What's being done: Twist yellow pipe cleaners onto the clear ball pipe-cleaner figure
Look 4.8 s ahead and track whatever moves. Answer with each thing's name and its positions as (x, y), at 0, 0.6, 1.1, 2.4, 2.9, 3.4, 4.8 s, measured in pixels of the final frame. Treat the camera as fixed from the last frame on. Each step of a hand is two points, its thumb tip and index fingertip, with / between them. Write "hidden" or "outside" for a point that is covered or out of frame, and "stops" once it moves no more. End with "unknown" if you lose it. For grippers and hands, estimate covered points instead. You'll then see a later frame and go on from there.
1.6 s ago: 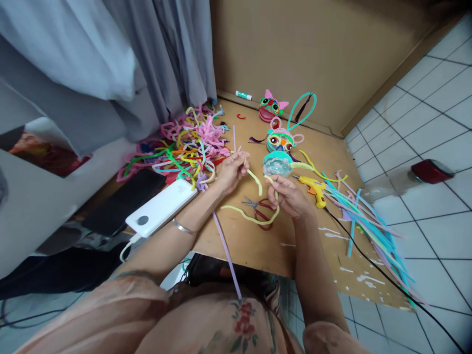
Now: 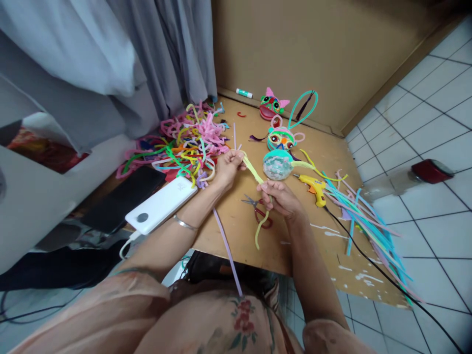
long yellow pipe cleaner: (266, 208) (250, 203) (248, 181) (249, 183) (257, 170) (263, 170) (267, 174)
short yellow pipe cleaner: (252, 170) (250, 168) (261, 164) (263, 171) (265, 174) (267, 175) (267, 181)
left hand: (248, 152)/(243, 158) (239, 143)/(236, 148) (247, 151)/(244, 151) (251, 172)/(253, 175) (258, 167)/(256, 167) (262, 166)/(258, 169) (264, 174)/(255, 183)
right hand: (260, 186)/(258, 190) (253, 185)/(251, 193) (285, 172)/(279, 170) (271, 182)/(271, 184) (274, 176)/(278, 177) (273, 177)/(277, 178) (275, 174)/(274, 178)

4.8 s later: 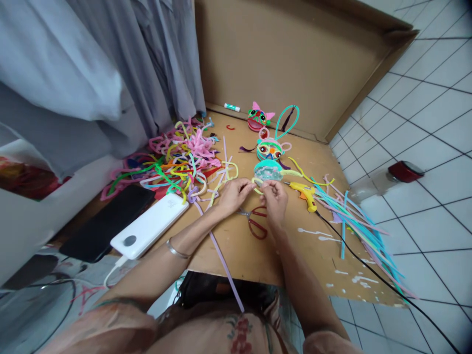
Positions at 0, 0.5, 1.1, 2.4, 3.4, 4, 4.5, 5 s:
long yellow pipe cleaner: (257, 185) (264, 189) (253, 179) (247, 200) (254, 205) (260, 197) (258, 199) (254, 201)
left hand: (255, 185)/(246, 194) (260, 189)/(253, 197) (250, 183)/(250, 189) (252, 185)/(247, 193) (248, 185)/(247, 192) (250, 179)/(248, 185) (248, 175)/(247, 183) (246, 177)/(244, 183)

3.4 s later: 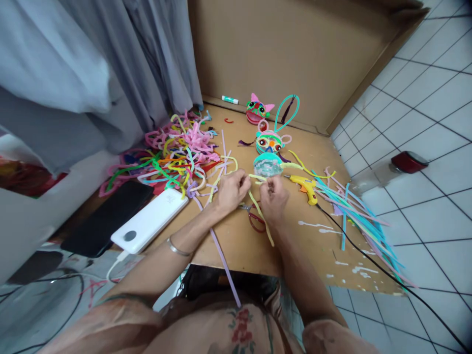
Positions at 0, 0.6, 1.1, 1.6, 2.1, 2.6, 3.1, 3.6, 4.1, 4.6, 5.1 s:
long yellow pipe cleaner: (253, 199) (259, 191) (257, 192) (253, 195) (254, 195) (250, 198) (258, 191) (256, 191) (253, 191) stops
left hand: (247, 179)/(246, 186) (249, 172)/(247, 179) (247, 169)/(246, 177) (245, 170)/(243, 176) (244, 170)/(244, 174) (245, 173)/(247, 175) (251, 175)/(253, 179) (252, 178)/(246, 185) stops
right hand: (265, 183)/(263, 187) (262, 179)/(265, 183) (260, 181)/(262, 186) (257, 181)/(260, 185) (251, 181)/(252, 187) (245, 185)/(244, 190) (256, 180)/(256, 185) (257, 181)/(258, 184) (257, 182)/(259, 188) (253, 184)/(255, 189) (254, 184)/(255, 188)

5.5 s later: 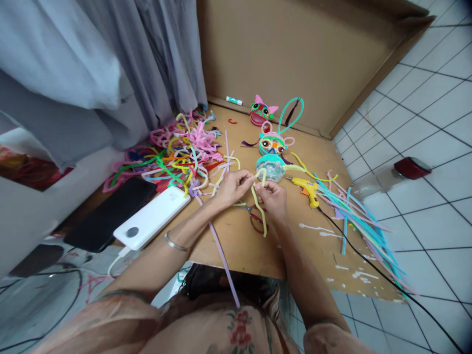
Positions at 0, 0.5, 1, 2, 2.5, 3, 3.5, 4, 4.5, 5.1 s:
long yellow pipe cleaner: (254, 192) (254, 192) (255, 191) (257, 182) (259, 183) (260, 190) (259, 191) (257, 193) (258, 192) (254, 198)
right hand: (256, 185)/(257, 189) (254, 184)/(256, 190) (254, 184)/(255, 190) (256, 185)/(257, 187) (255, 184)/(257, 188) (260, 181)/(261, 187) (259, 184)/(263, 191) (255, 185)/(255, 189) (255, 182)/(256, 187) (265, 180)/(263, 185)

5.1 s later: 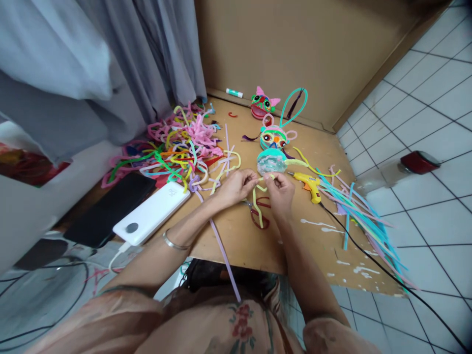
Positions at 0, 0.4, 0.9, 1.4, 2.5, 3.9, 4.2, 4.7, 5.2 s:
left hand: (258, 181)/(254, 187) (261, 187)/(257, 193) (257, 175)/(252, 180) (262, 174)/(254, 181) (263, 173)/(257, 177) (265, 189)/(260, 190) (266, 186)/(261, 188) (264, 174)/(256, 177) (262, 175)/(256, 177)

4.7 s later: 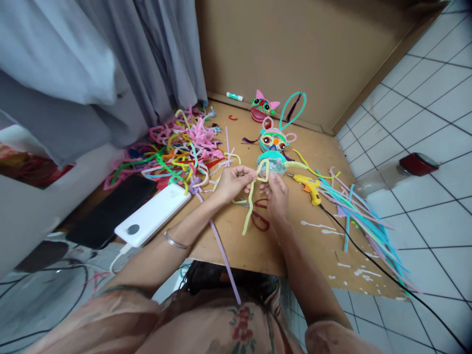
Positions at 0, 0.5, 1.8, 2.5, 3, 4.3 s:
long yellow pipe cleaner: (252, 188) (251, 189) (260, 189) (253, 190) (260, 189) (265, 186)
left hand: (263, 176)/(255, 178) (261, 176)/(255, 179) (262, 180)/(258, 183) (262, 180)/(257, 182) (264, 178)/(258, 183) (251, 187)/(251, 194)
right hand: (270, 174)/(263, 177) (256, 181)/(256, 185) (260, 183)/(262, 187) (258, 182)/(259, 188) (262, 180)/(261, 186) (265, 180)/(263, 180)

